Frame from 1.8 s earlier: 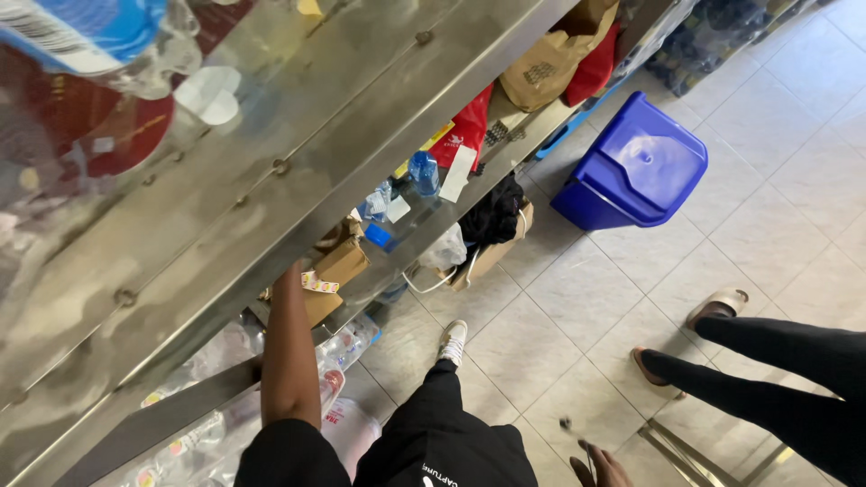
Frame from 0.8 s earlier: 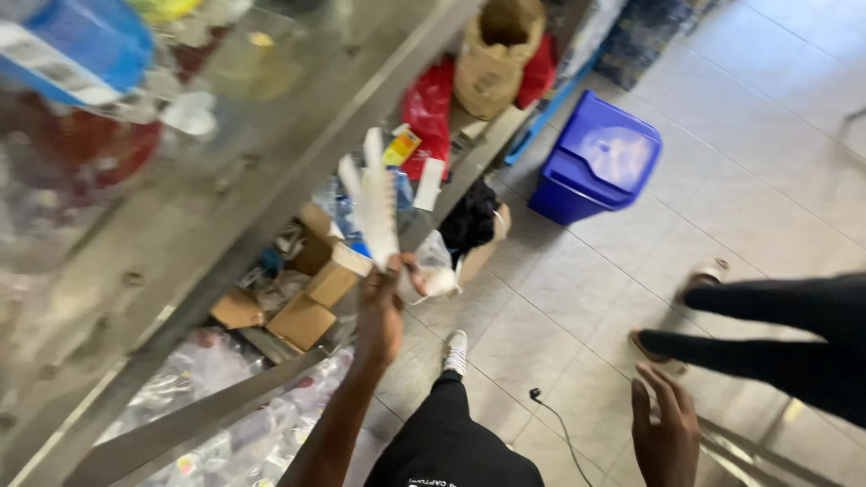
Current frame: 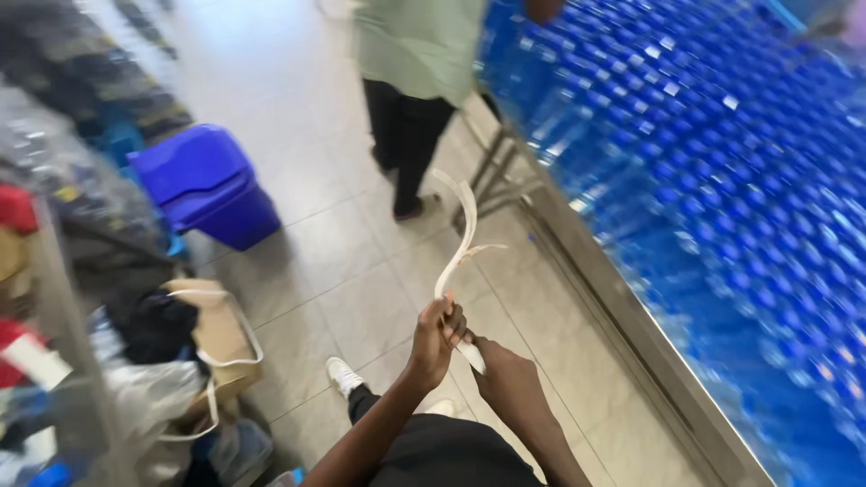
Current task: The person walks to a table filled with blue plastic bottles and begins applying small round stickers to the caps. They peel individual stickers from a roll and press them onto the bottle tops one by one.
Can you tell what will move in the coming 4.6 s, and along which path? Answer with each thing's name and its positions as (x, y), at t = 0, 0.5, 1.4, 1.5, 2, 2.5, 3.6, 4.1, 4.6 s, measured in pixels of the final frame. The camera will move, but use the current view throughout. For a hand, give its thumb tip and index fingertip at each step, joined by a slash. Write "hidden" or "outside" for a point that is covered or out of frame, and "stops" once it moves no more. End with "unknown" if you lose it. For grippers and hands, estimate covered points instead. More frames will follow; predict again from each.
white strip of round stickers: (449, 277) (618, 384) (817, 434) (848, 456) outside outside outside outside outside
left hand: (454, 296)/(446, 320) (625, 343)/(640, 351) outside outside outside outside outside outside outside
right hand: (485, 369)/(473, 353) (625, 456)/(629, 434) outside outside outside outside outside outside outside

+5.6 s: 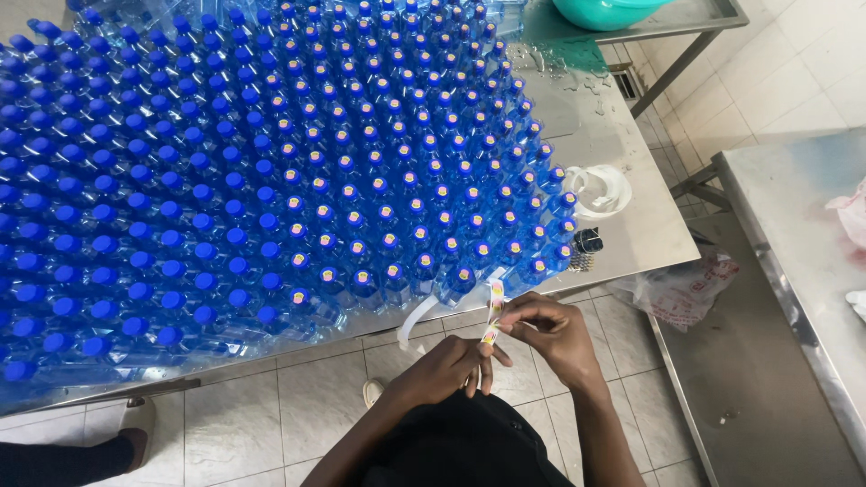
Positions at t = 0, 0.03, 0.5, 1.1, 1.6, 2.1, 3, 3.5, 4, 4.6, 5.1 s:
white strip of round stickers: (491, 325) (491, 325) (492, 335) (505, 324) (516, 324) (514, 321) (442, 311) (365, 337) (348, 361) (270, 361) (261, 376)
left hand: (491, 341)/(509, 367) (490, 344)/(508, 369) (489, 355)/(500, 384) (484, 361)/(490, 387) (474, 379)/(478, 399) (486, 344)/(462, 286) (440, 327)/(447, 318) (364, 340)/(379, 342) (342, 363)/(355, 372) (274, 374)/(294, 386) (259, 374)/(273, 389)
right hand: (501, 327)/(500, 321) (503, 326)/(501, 320) (512, 320)/(510, 314) (544, 294)/(544, 286) (584, 270)/(585, 259) (528, 301)/(521, 296) (450, 325)/(443, 305) (369, 333)/(368, 327) (350, 350)/(346, 354) (292, 318)/(281, 313) (311, 329)/(285, 320)

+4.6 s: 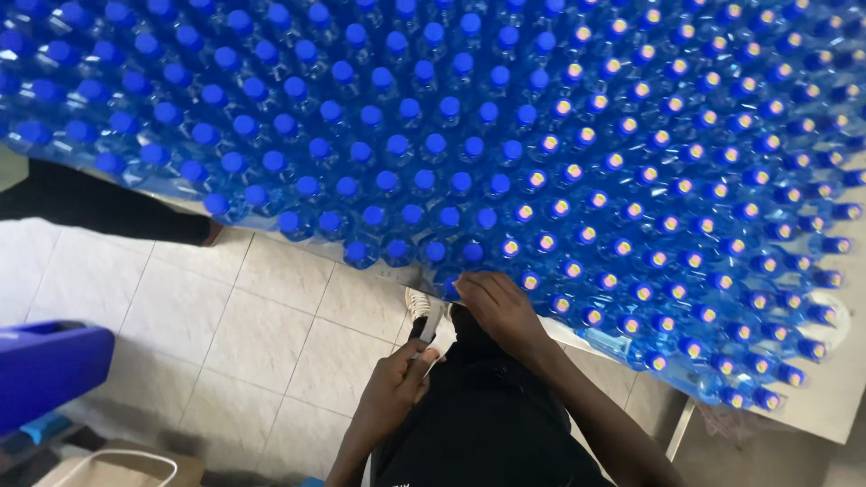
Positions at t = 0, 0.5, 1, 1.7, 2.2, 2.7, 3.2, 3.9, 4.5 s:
white strip of round stickers: (432, 329) (420, 341) (423, 305) (484, 342) (508, 421) (501, 431) (437, 351) (366, 288) (412, 272)
round yellow-pink sticker: hidden hidden hidden hidden hidden hidden (466, 340) (476, 246) (471, 251)
left hand: (434, 350)/(442, 367) (421, 341)/(424, 359) (418, 306)/(435, 309) (475, 356)/(489, 359) (501, 420)/(506, 424) (506, 429)/(509, 431) (432, 364)/(433, 377) (354, 293)/(361, 305) (406, 281)/(416, 282)
right hand: (463, 292)/(458, 284) (467, 304)/(453, 286) (464, 303)/(451, 289) (492, 345)/(512, 313) (513, 439)/(519, 422) (515, 435)/(510, 420) (474, 340)/(467, 340) (472, 257)/(474, 241) (438, 295)/(436, 284)

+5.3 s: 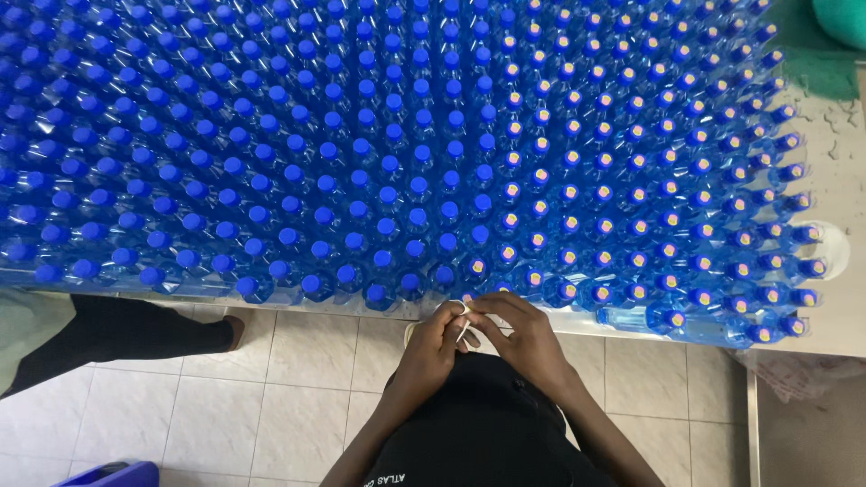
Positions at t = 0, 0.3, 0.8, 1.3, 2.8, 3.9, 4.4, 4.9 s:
white strip of round stickers: (463, 322) (468, 334) (450, 313) (440, 299) (443, 297) (431, 288) (418, 306) (423, 332)
left hand: (462, 318)/(472, 323) (466, 326)/(477, 337) (445, 322)/(453, 332) (437, 308)/(446, 308) (437, 315)/(451, 312) (429, 300)/(439, 301) (424, 301)/(433, 305) (427, 324)/(439, 325)
right hand: (470, 323)/(468, 305) (477, 321)/(472, 319) (483, 237)/(481, 227) (491, 267)/(480, 243) (488, 198)/(485, 190) (497, 227)/(485, 202) (425, 312)/(422, 296) (433, 327)/(429, 313)

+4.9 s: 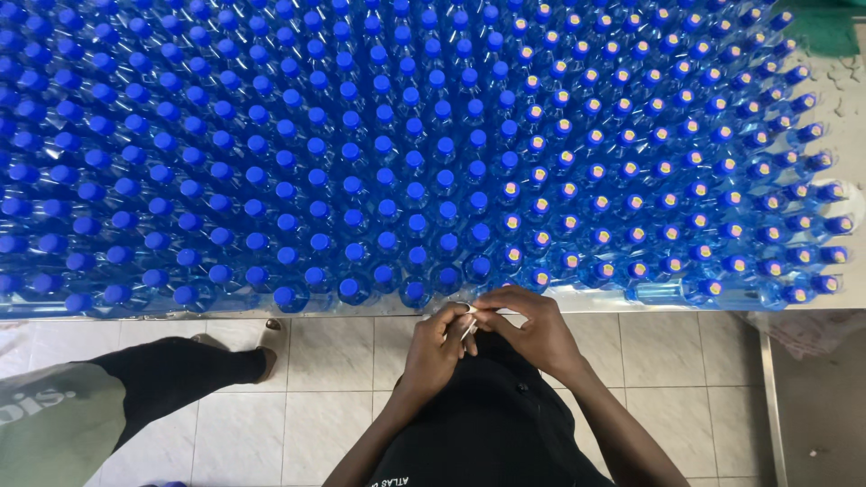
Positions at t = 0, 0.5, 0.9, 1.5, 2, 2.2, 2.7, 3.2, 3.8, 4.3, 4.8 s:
white strip of round stickers: (468, 322) (492, 298) (479, 264) (481, 255) (474, 268) (466, 267) (465, 266) (478, 289) (490, 286) (495, 256) (483, 254)
round yellow-pink sticker: hidden (506, 280) (509, 155) stops
round yellow-pink sticker: hidden hidden hidden hidden hidden hidden hidden hidden hidden (521, 144) (511, 120)
left hand: (470, 313)/(481, 313) (494, 302)/(504, 309) (479, 280)/(488, 283) (479, 265)/(489, 275) (473, 274)/(483, 281) (468, 277)/(478, 283) (468, 271)/(476, 276) (484, 282)/(492, 278) (491, 280)/(502, 282) (490, 271)/(500, 275) (481, 266)/(491, 271)
right hand: (479, 316)/(474, 303) (509, 271)/(502, 273) (512, 161)/(508, 154) (512, 182)/(503, 163) (518, 162)/(514, 125) (559, 167)/(540, 149) (517, 257)/(510, 245) (485, 282)/(481, 265) (501, 275)/(494, 269) (525, 149)/(520, 149) (511, 133)/(507, 124)

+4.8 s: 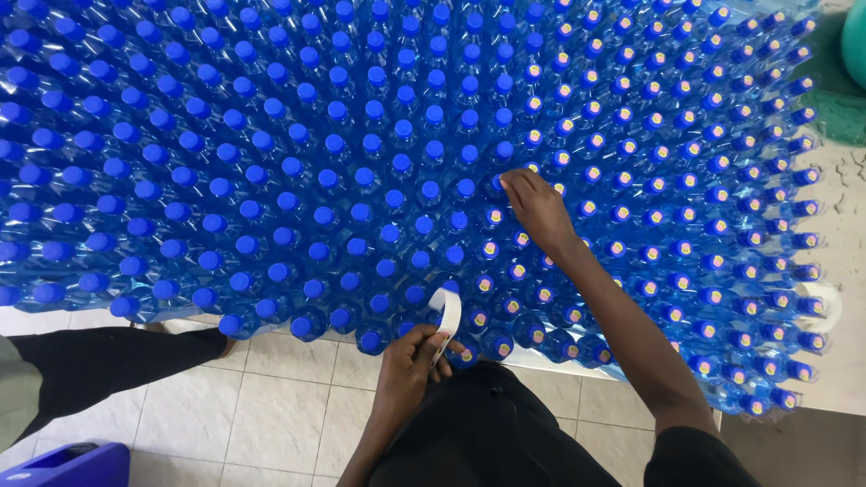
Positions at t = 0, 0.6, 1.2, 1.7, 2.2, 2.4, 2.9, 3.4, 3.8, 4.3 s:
white strip of round stickers: (448, 321) (443, 323) (445, 322) (439, 323) (434, 320) (438, 333) (439, 347) (457, 352) (457, 318) (433, 319)
round yellow-pink sticker: hidden hidden hidden hidden hidden hidden hidden hidden (503, 209) (505, 146)
left hand: (442, 335)/(453, 339) (438, 335)/(450, 338) (440, 335)/(450, 340) (436, 336)/(446, 339) (430, 327)/(441, 328) (433, 334)/(451, 330) (441, 346)/(449, 339) (461, 349)/(468, 345) (447, 341)/(453, 344) (430, 336)/(439, 336)
right hand: (503, 187)/(500, 177) (505, 184)/(503, 173) (500, 204)/(497, 183) (502, 210)/(498, 182) (449, 335)/(447, 320) (447, 337)/(444, 324) (451, 349)/(446, 335) (467, 340)/(460, 336) (503, 215)/(501, 209) (505, 150)/(502, 144)

